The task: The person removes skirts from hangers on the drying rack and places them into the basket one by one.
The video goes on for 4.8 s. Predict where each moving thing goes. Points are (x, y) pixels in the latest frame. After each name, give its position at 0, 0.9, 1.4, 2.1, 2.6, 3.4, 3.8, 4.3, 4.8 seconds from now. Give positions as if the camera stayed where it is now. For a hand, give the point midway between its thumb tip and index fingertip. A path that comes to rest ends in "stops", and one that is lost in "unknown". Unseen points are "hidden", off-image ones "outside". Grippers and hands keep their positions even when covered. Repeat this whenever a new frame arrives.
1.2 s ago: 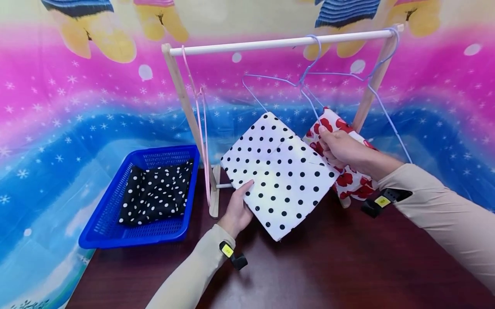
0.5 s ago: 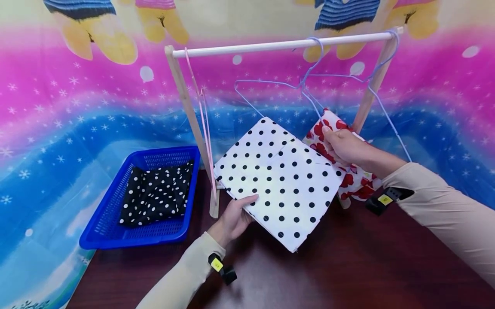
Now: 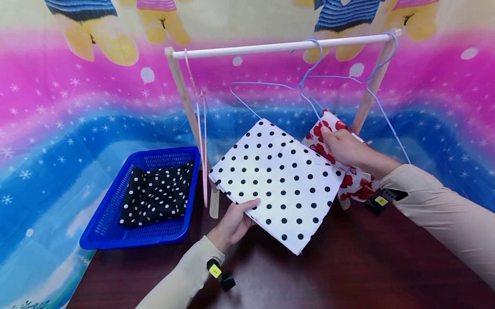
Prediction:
white skirt with black polka dots: (278, 184) (278, 185) (276, 186) (274, 189) (272, 192) (267, 195) (267, 196) (268, 199) (270, 201)
left hand: (263, 196) (263, 198) (260, 201) (256, 209) (252, 212) (241, 218) (243, 222) (246, 227) (250, 233)

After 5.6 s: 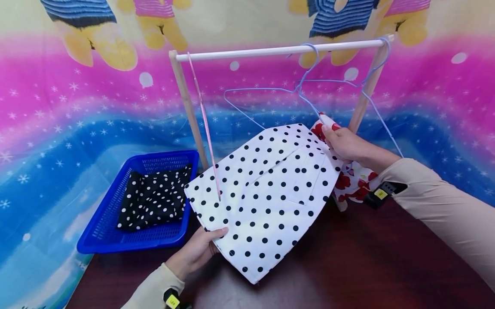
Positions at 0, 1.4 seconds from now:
left hand: (233, 226) (213, 215)

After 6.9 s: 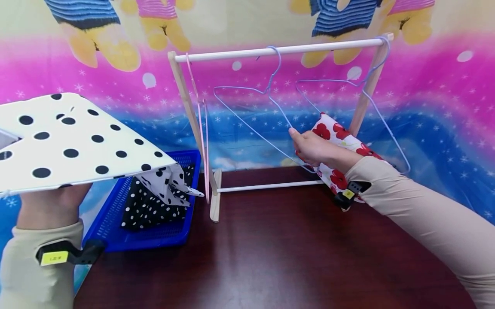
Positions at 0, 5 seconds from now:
light blue wire hanger: (265, 119) (231, 130)
right hand: (298, 142) (260, 152)

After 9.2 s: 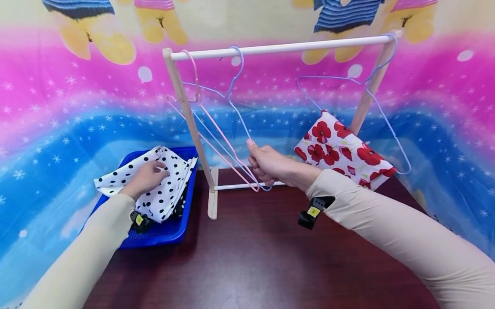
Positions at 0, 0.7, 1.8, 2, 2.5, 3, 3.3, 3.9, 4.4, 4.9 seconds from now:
white skirt with black polka dots: (153, 180) (149, 180) (152, 188) (153, 188) (153, 190) stops
light blue wire hanger: (227, 130) (227, 129) (222, 130) (220, 130) (215, 131) (210, 132) stops
left hand: (168, 169) (159, 183) (163, 198) unknown
right hand: (255, 155) (254, 155) (246, 156) (242, 157) (233, 157) (223, 158) (219, 157) (211, 163) stops

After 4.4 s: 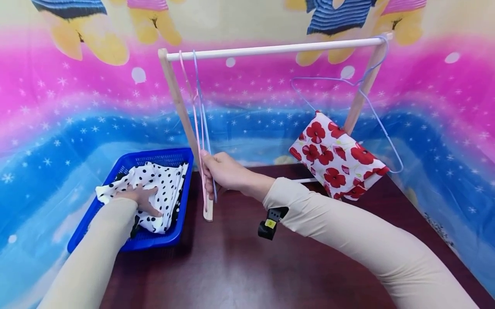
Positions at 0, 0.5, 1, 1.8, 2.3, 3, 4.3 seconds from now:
left hand: (160, 201) (158, 189) (161, 176) (176, 173) (187, 175) (196, 186) (225, 202)
right hand: (207, 166) (204, 167) (210, 161) (232, 157) (243, 166) (259, 176) (287, 185)

